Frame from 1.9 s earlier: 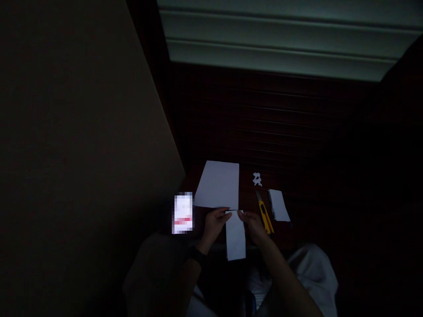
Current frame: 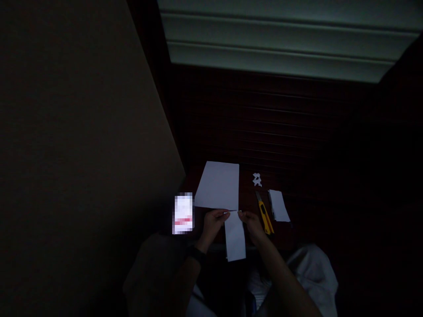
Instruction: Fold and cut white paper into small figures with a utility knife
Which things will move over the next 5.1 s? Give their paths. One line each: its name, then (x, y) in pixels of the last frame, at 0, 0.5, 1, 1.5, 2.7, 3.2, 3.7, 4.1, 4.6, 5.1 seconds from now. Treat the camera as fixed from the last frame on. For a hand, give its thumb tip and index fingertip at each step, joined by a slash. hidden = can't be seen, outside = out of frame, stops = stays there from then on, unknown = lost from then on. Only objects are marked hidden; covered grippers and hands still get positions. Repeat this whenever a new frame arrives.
folded white paper: (235, 235) (234, 235) (233, 231) (234, 227) stops
left hand: (229, 214)/(229, 212) (229, 214)/(228, 211) (225, 211)/(224, 208) stops
right hand: (241, 213)/(239, 218) (240, 213)/(240, 219) (238, 217)/(241, 223) (238, 217)/(242, 225) (239, 217)/(242, 224) (240, 215)/(241, 224) (240, 215)/(242, 223) (240, 215)/(242, 222) (240, 217)/(244, 226) (240, 221)/(246, 230)

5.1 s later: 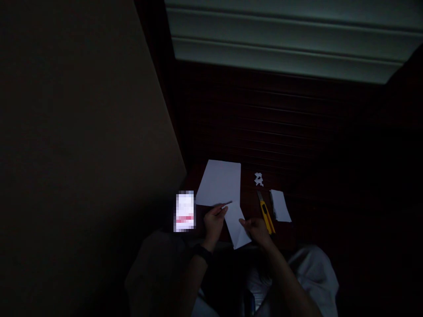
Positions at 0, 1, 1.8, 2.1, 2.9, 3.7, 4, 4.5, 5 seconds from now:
folded white paper: (237, 225) (236, 230) (234, 244) (235, 245) (236, 236) (237, 239) (236, 235) (238, 225) (242, 229)
left hand: (227, 208)/(225, 206) (230, 212)/(228, 209) (227, 212)/(231, 217) (234, 224)/(232, 225) (231, 217)/(230, 219) (234, 223)/(233, 225) (233, 220)/(232, 223) (230, 215)/(232, 218) (235, 223)/(238, 222)
right hand: (242, 220)/(248, 229) (242, 223)/(246, 231) (241, 236)/(248, 241) (241, 236)/(248, 240) (267, 223)/(269, 230) (246, 227)/(242, 231) (252, 226)/(249, 231) (265, 212)/(263, 207) (250, 212)/(251, 214)

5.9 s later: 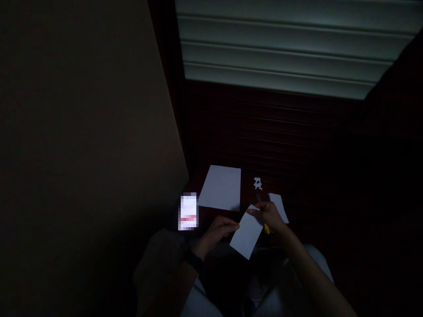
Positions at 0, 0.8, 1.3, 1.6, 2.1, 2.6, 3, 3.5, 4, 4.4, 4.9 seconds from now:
folded white paper: (247, 232) (256, 218) (246, 225) (243, 229) (242, 230) (245, 227) (246, 235) (255, 225) (246, 226) (247, 231) (251, 230)
left hand: (239, 226)/(241, 227) (231, 234)/(234, 235) (239, 219)/(239, 220) (239, 222)/(240, 225) (239, 222)/(240, 225) (240, 220)/(241, 222) (242, 225)/(244, 229) (229, 225)/(232, 227) (241, 220)/(240, 220) (240, 223)/(237, 223) (231, 225)/(229, 226)
right hand: (249, 210)/(251, 212) (264, 200)/(265, 203) (254, 210)/(254, 212) (252, 221)/(249, 211) (260, 224)/(255, 229) (255, 216)/(253, 216) (253, 217)/(253, 220) (263, 209)/(263, 211) (254, 214)/(254, 214) (254, 215)/(255, 215) (259, 212)/(259, 213)

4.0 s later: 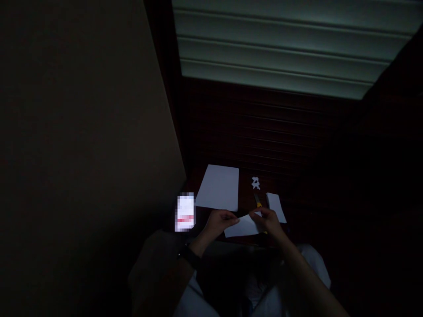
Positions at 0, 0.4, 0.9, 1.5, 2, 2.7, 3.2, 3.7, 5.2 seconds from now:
folded white paper: (244, 226) (244, 231) (249, 230) (245, 231) (241, 237) (235, 213) (234, 211) (230, 224) (236, 222)
left hand: (239, 221)/(238, 220) (237, 223)/(235, 223) (229, 225)/(227, 226) (240, 223)/(240, 223) (237, 226)/(236, 226) (228, 214)/(228, 211) (238, 217)/(230, 204) (233, 216)/(236, 211) (227, 221)/(231, 222)
right hand: (252, 214)/(252, 214) (252, 215)/(252, 215) (257, 212)/(257, 213) (252, 217)/(253, 217) (253, 222)/(255, 224) (244, 214)/(243, 221) (240, 217)/(239, 221) (234, 224)/(240, 229) (247, 224)/(243, 220)

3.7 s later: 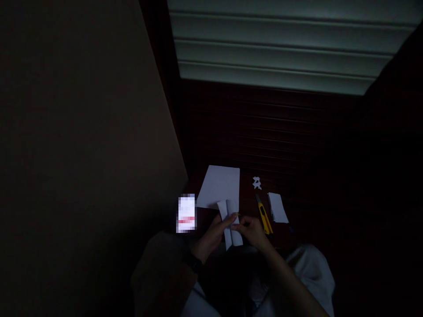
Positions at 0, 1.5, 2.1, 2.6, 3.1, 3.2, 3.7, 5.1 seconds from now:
left hand: (233, 217)/(236, 212) (228, 222)/(231, 223) (228, 217)/(234, 220) (233, 223)/(236, 224) (231, 219)/(236, 220) (232, 220)/(237, 221) (223, 210)/(228, 211) (233, 225)/(236, 221)
right hand: (235, 225)/(241, 230) (248, 224)/(244, 220) (247, 215)/(240, 216) (244, 221)/(244, 222) (245, 224)/(246, 223) (246, 222)/(246, 222) (248, 222)/(245, 218) (248, 229)/(244, 223)

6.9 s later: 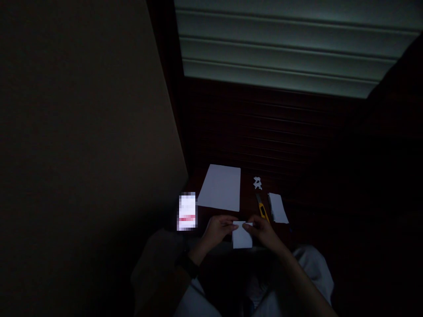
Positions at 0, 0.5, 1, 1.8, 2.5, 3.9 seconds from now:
right hand: (246, 225)/(248, 227) (246, 225)/(246, 228) (246, 224)/(246, 227) (246, 225)/(247, 225) (246, 225)/(247, 226) (256, 215)/(245, 221)

